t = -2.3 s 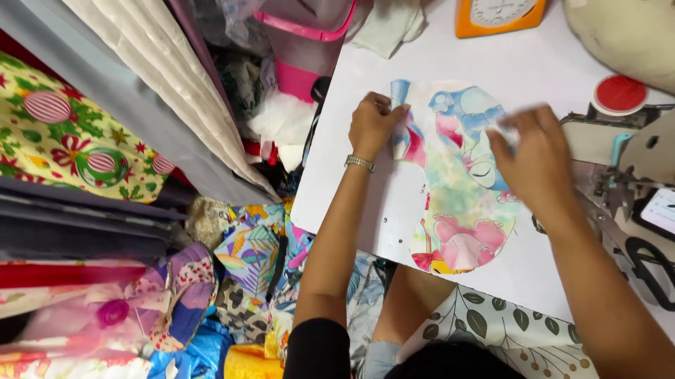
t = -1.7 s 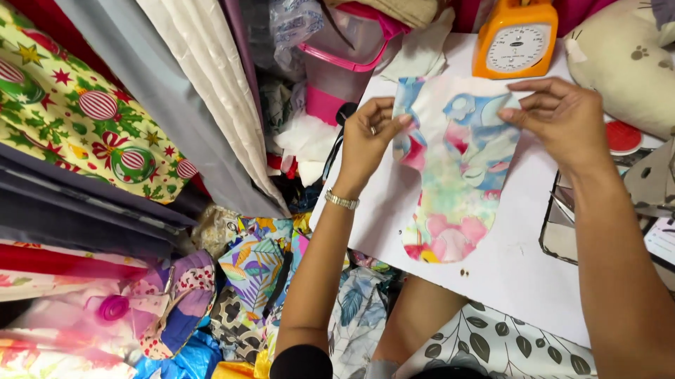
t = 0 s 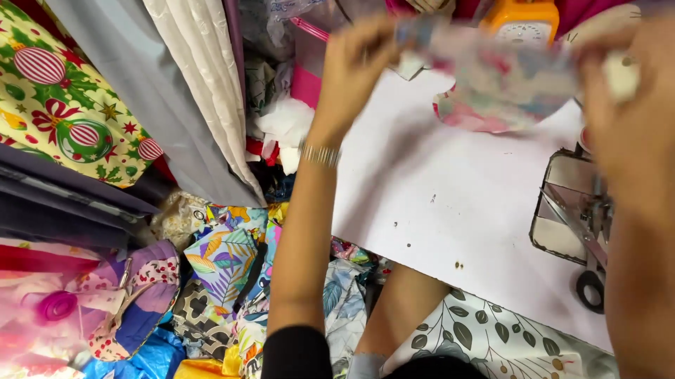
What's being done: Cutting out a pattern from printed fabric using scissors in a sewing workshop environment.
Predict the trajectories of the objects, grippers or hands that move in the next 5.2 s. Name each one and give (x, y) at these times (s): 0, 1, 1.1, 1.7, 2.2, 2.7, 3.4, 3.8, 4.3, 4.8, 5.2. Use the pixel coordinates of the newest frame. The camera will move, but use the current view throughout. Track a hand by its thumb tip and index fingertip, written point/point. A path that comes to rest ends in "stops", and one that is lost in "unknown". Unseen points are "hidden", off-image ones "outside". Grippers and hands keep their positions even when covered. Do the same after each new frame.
pastel cartoon-print fabric cutout: (496, 79) (475, 229) (471, 228) (442, 205) (429, 195) (426, 193) (435, 193) (436, 192) (463, 143) (445, 213) (444, 208)
left hand: (407, 46)/(411, 31) (461, 167)/(461, 153) (446, 160)/(447, 158) (384, 165)/(370, 169) (368, 179)/(364, 161) (363, 182)/(359, 169) (371, 169)/(366, 160) (387, 155)/(386, 138) (386, 123)/(393, 120) (389, 234)/(397, 232) (390, 233)/(396, 230)
right hand: (593, 49)/(586, 55) (525, 272)/(540, 246) (514, 262)/(538, 236) (500, 183)/(506, 175) (481, 168)/(478, 139) (428, 264)/(430, 221) (483, 217)/(483, 193) (476, 169)/(467, 136) (544, 152)/(530, 146) (484, 256)/(477, 252) (485, 250)/(478, 254)

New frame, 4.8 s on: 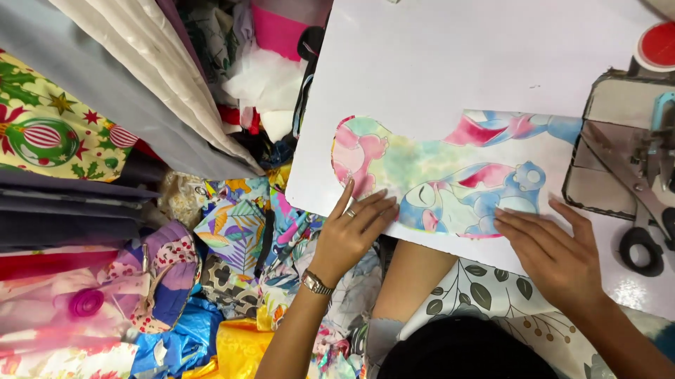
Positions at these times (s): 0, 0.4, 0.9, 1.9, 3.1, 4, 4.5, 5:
pastel cartoon-print fabric cutout: (454, 179) (452, 172) (450, 168) (469, 188) (461, 172) (467, 161) (462, 162) (473, 165)
left hand: (387, 212)/(396, 209) (389, 209)/(395, 205) (432, 234)/(442, 222) (511, 135)/(526, 111) (401, 114)/(382, 97) (410, 101)/(401, 82) (396, 108)/(383, 95) (407, 129)/(397, 126)
right hand: (504, 227)/(495, 224) (505, 220)/(497, 225) (496, 239)/(493, 229) (556, 201)/(597, 173) (537, 137)/(543, 131) (506, 120)/(533, 93) (506, 129)/(526, 95) (508, 111)/(524, 91)

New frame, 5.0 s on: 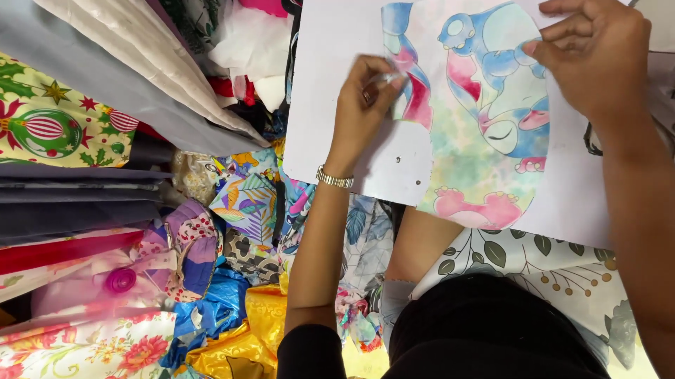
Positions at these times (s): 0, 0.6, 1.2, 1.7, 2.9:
pastel cartoon-print fabric cutout: (480, 114) (479, 108) (484, 107) (482, 101) (478, 77)
left hand: (402, 79)/(391, 77) (396, 102)/(397, 58) (393, 87)/(417, 32) (446, 88)/(440, 41) (422, 71)/(416, 42)
right hand: (522, 45)/(541, 16) (512, 47)/(548, 23) (533, 32)/(545, 6) (447, 168)/(456, 120) (471, 173)/(468, 177)

